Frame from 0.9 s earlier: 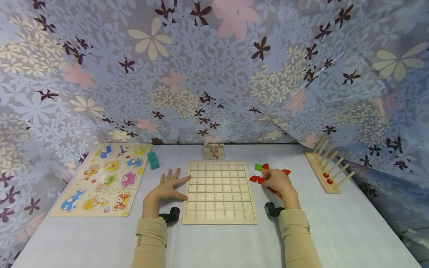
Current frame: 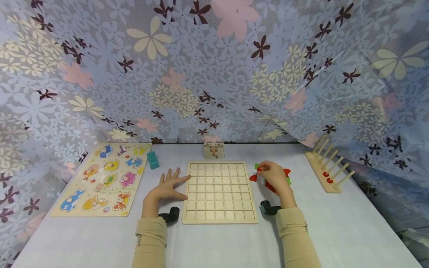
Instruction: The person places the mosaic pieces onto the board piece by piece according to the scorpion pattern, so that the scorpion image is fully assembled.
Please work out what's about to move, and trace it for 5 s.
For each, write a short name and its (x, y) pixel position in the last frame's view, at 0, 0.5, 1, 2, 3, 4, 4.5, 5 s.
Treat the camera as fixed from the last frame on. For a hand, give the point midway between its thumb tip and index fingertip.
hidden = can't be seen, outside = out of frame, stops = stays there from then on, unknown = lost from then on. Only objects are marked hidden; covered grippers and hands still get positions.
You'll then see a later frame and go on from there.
red quarter-circle mosaic piece: (259, 170) (252, 169) (245, 169) (241, 172) stops
right hand: (262, 169) (255, 164) (249, 168) (248, 168) (263, 163) (275, 170) (272, 174) (272, 180)

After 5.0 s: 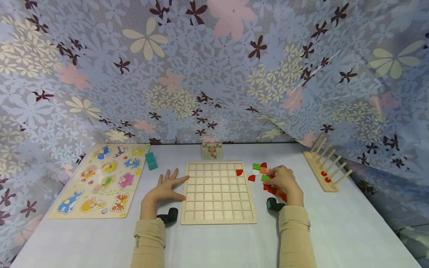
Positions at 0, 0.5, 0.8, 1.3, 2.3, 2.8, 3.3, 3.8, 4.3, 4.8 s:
green square mosaic piece: (265, 178) (264, 179) (262, 173) (254, 165) (233, 171) stops
right hand: (271, 180) (270, 179) (268, 173) (259, 163) (239, 168) (239, 170) (240, 170) (252, 168) (254, 176) (255, 178)

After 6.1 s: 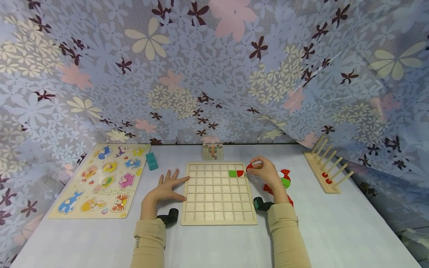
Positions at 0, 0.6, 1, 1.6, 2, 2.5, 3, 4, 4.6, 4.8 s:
red quarter-circle mosaic piece: (249, 167) (248, 167) (243, 165) (236, 164) (233, 165) stops
right hand: (254, 166) (252, 164) (248, 162) (241, 162) (238, 162) (238, 164) (237, 165) (246, 164) (257, 166) (258, 167)

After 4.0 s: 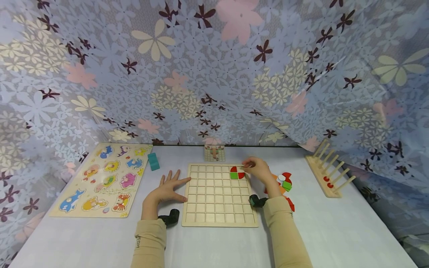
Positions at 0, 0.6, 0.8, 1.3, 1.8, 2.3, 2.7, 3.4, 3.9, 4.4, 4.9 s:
round white eye mosaic piece: hidden (258, 177) (258, 177) (258, 176) (258, 177) (259, 165) (257, 165) (255, 165) (251, 164) (238, 165) (228, 166)
right hand: (248, 166) (258, 168) (260, 169) (261, 175) (261, 177) (260, 164) (261, 160) (258, 164) (255, 162) (243, 162) (233, 163)

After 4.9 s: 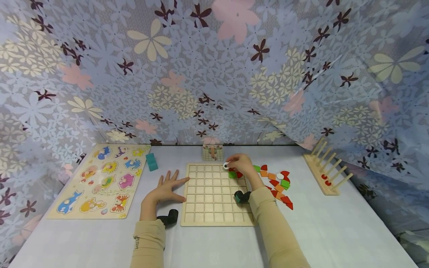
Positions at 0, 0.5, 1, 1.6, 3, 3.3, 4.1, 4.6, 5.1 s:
right hand: (232, 163) (229, 165) (229, 166) (233, 165) (265, 167) (269, 168) (271, 172) (269, 168) (260, 164)

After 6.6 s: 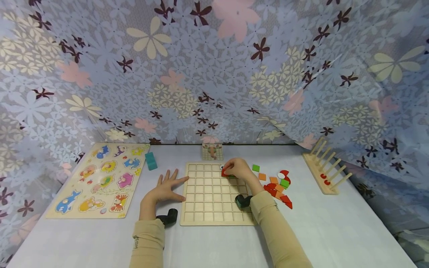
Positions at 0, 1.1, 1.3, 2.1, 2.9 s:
right hand: (229, 170) (232, 170) (237, 168) (254, 167) (265, 170)

